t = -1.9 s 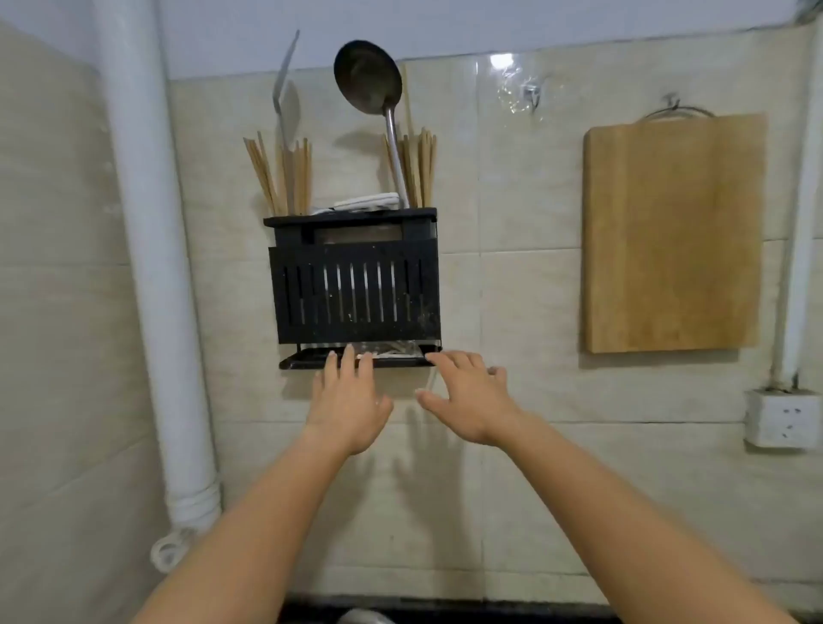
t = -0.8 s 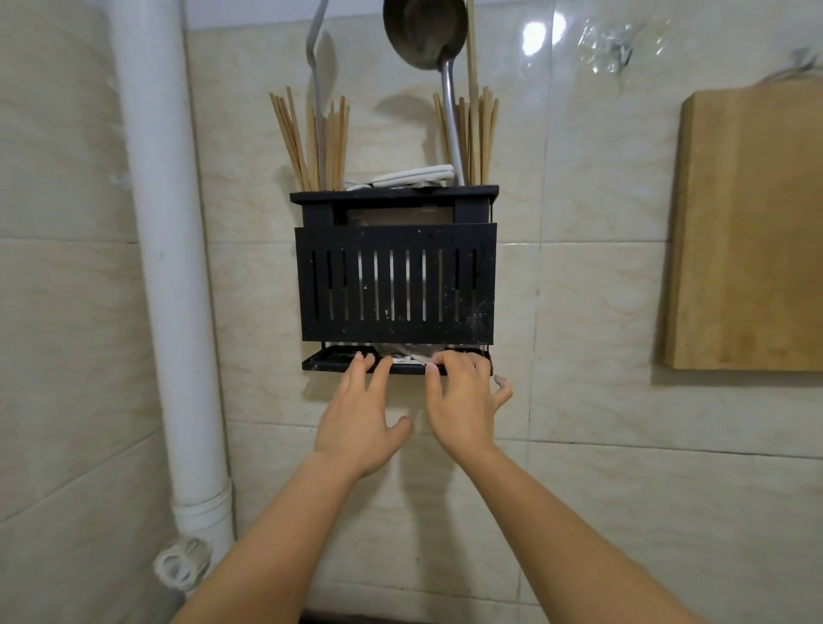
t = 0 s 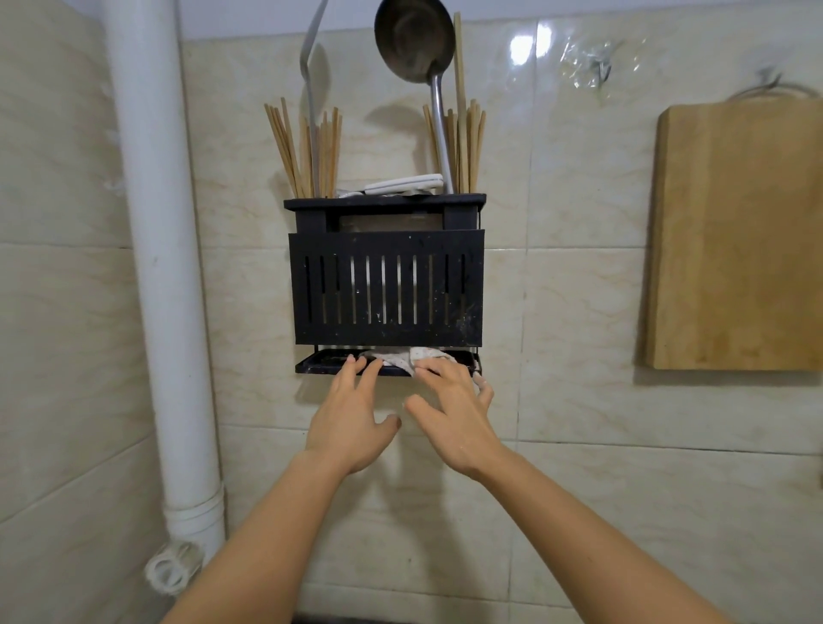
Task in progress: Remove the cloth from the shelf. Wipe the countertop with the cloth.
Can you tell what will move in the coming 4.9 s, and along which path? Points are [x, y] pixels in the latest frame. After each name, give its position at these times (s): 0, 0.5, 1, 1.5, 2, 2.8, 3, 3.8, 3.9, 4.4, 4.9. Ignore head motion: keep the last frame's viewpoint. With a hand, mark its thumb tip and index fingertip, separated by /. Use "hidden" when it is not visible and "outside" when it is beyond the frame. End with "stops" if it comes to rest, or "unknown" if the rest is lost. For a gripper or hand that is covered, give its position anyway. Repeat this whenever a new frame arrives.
small off-white cloth: [417, 358] [409, 360] [439, 344] outside hidden hidden hidden hidden hidden hidden hidden
left hand: [395, 408]/[376, 351] [393, 410]/[378, 352] [386, 406]/[375, 356] [587, 604]/[552, 509] unknown
right hand: [410, 395]/[406, 371] [433, 389]/[432, 377] [469, 319]/[470, 335] [775, 558]/[781, 595] unknown

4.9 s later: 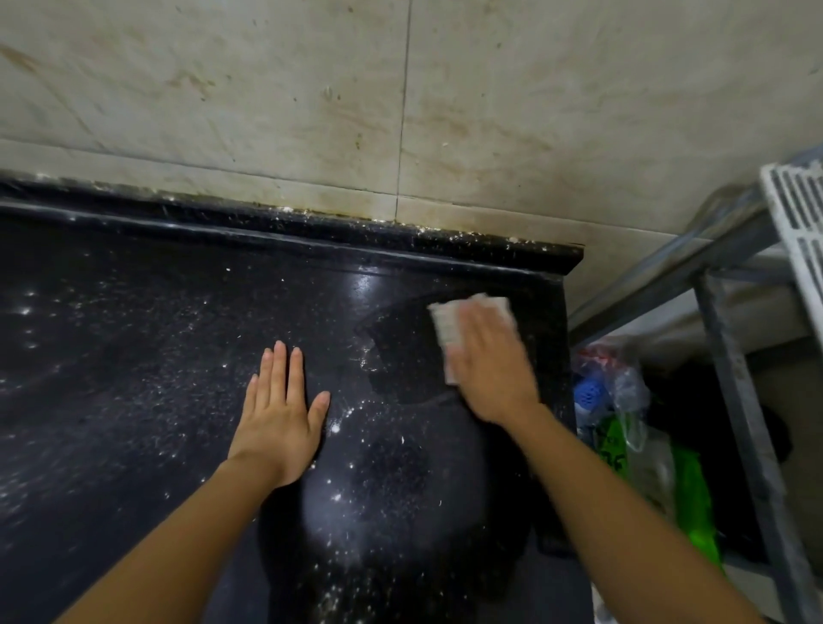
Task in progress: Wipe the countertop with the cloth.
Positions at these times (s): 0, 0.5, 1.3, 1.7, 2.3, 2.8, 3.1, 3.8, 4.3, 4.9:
small off-white cloth: [473, 336] [402, 291] [534, 360] [535, 495] outside [503, 386] [469, 474] [473, 442] [424, 427] [416, 469]
left hand: [321, 391]/[290, 348] [320, 387]/[290, 345] [319, 441]/[292, 396] [255, 610]/[215, 556] outside/[204, 606] outside/[205, 604] outside/[206, 601] outside/[204, 609] outside/[202, 610] outside/[203, 609]
right hand: [459, 343]/[467, 312] [373, 284]/[406, 256] [510, 366]/[521, 327] [511, 518]/[518, 443] outside/[489, 603] [479, 398]/[490, 355] [449, 500]/[444, 438] [454, 463]/[449, 405] [399, 444]/[397, 393] [401, 494]/[381, 439]

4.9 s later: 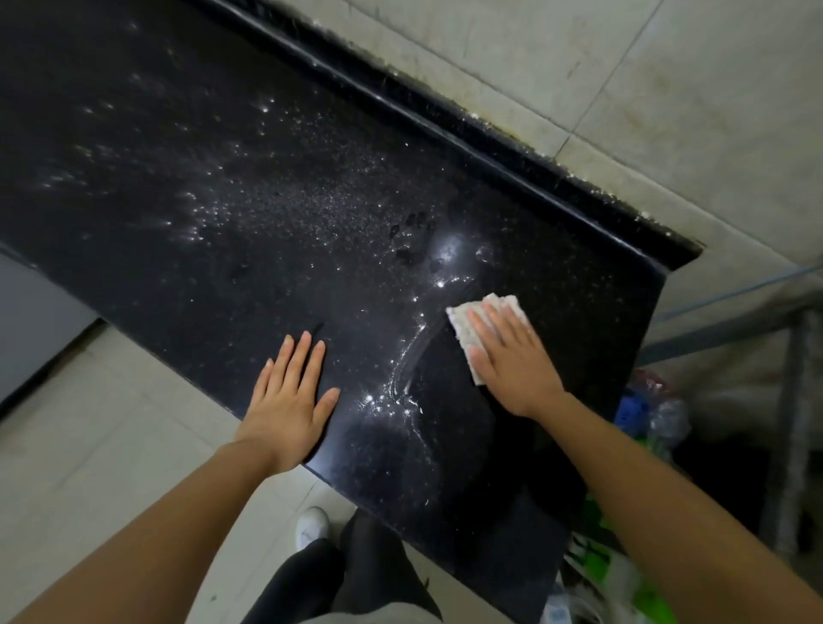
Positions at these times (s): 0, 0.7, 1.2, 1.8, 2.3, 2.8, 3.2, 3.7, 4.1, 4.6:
small off-white cloth: [491, 336] [444, 288] [463, 283] [426, 236] [437, 250] [522, 284] [503, 422] [500, 535] [376, 462] [358, 405]
left hand: [335, 386]/[316, 338] [334, 386]/[316, 335] [335, 385]/[312, 335] [337, 382]/[313, 336] [334, 385]/[311, 335] [335, 386]/[313, 336] [333, 386]/[313, 336] [273, 379]/[258, 326] [265, 381]/[251, 330] [261, 382]/[249, 330]
right hand: [473, 346]/[473, 305] [418, 293]/[427, 255] [446, 293]/[444, 262] [404, 237]/[411, 203] [419, 255]/[414, 225] [500, 285]/[522, 260] [478, 426]/[502, 382] [467, 518]/[503, 498] [342, 456]/[389, 415] [336, 419]/[352, 369]

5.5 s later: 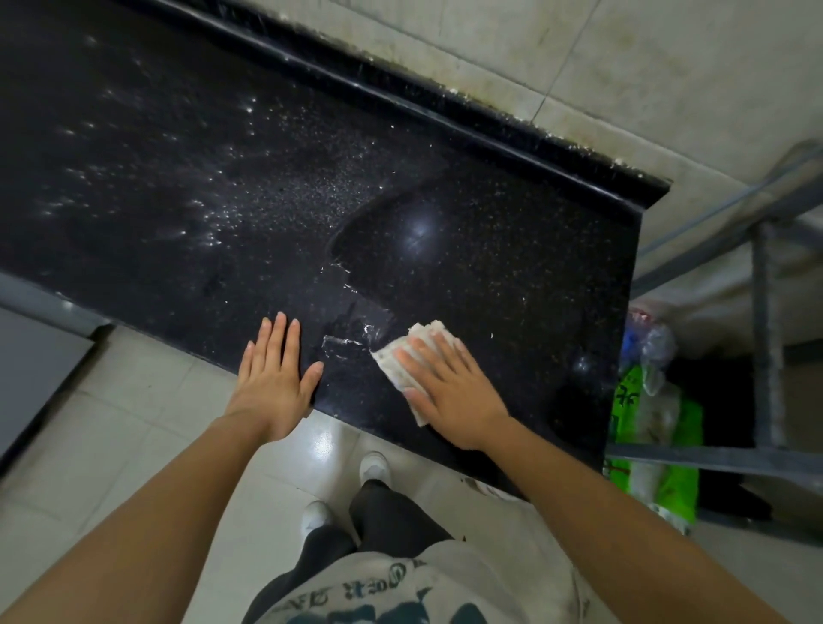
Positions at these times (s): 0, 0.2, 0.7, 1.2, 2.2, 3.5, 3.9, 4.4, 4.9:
small off-white cloth: [419, 369] [515, 352] [487, 294] [401, 285] [345, 305] [418, 355] [313, 367] [349, 336] [353, 223]
left hand: [315, 361]/[290, 318] [316, 360]/[290, 317] [315, 359]/[288, 316] [319, 357]/[289, 316] [228, 330]/[195, 289] [228, 335]/[198, 290] [225, 335]/[198, 292] [233, 332]/[213, 297] [249, 246]/[230, 210]
right hand: [412, 385]/[406, 344] [498, 357]/[505, 322] [465, 292]/[484, 268] [383, 295]/[382, 259] [329, 311]/[333, 274] [391, 347]/[429, 328] [294, 375]/[315, 333] [321, 330]/[355, 299] [329, 222]/[345, 192]

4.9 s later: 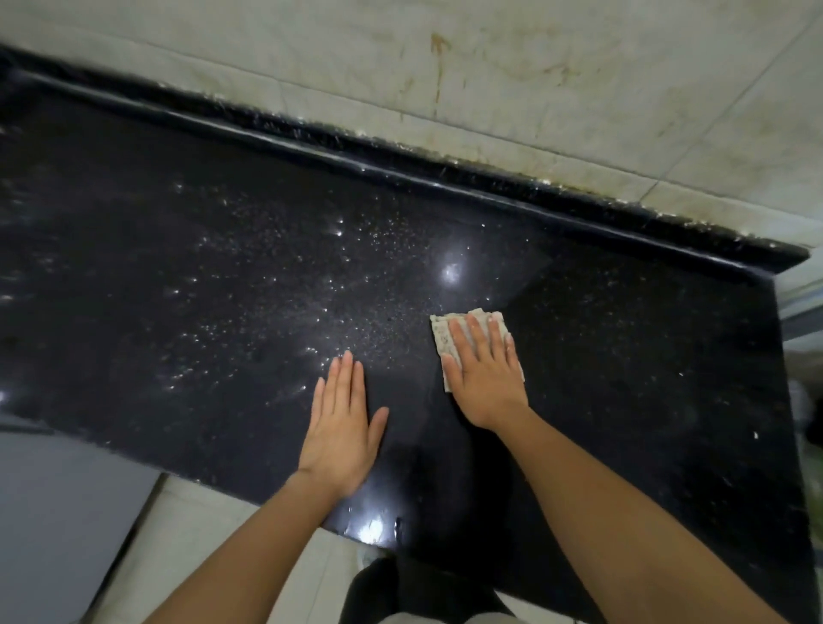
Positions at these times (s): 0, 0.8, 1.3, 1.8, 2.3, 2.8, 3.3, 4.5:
small off-white cloth: [475, 350] [477, 300] [563, 280] [441, 248] [584, 259] [417, 209] [394, 203] [404, 206]
left hand: [384, 405]/[351, 360] [354, 252]/[312, 229] stops
right hand: [450, 354]/[459, 315] [458, 308]/[458, 281] [537, 270]/[563, 251] [424, 252]/[431, 222] [560, 247]/[589, 238] [392, 204]/[412, 180] [376, 207]/[378, 182] [386, 213]/[387, 188]

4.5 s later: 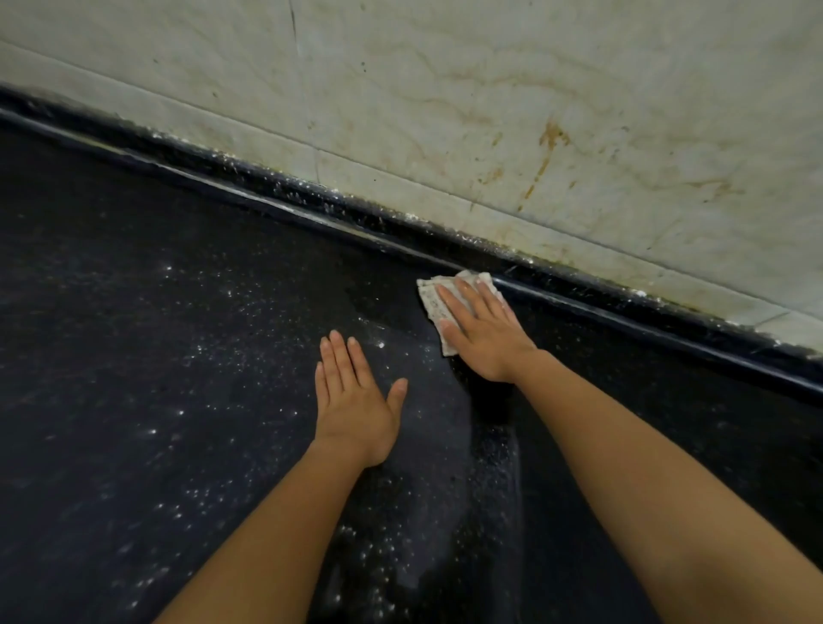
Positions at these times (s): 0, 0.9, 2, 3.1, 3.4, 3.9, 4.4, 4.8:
small off-white cloth: [464, 310] [481, 462] [422, 472] [487, 450] [515, 563] outside [461, 590] [456, 504]
left hand: [402, 373]/[345, 335] [338, 419]/[287, 377] [337, 417]/[289, 375] [325, 446]/[289, 399] outside/[262, 551] outside outside outside
right hand: [442, 320]/[441, 284] [474, 485]/[453, 435] [412, 502]/[395, 451] [468, 463]/[467, 411] [489, 583]/[488, 511] outside [447, 613]/[436, 540] [420, 518]/[430, 458]

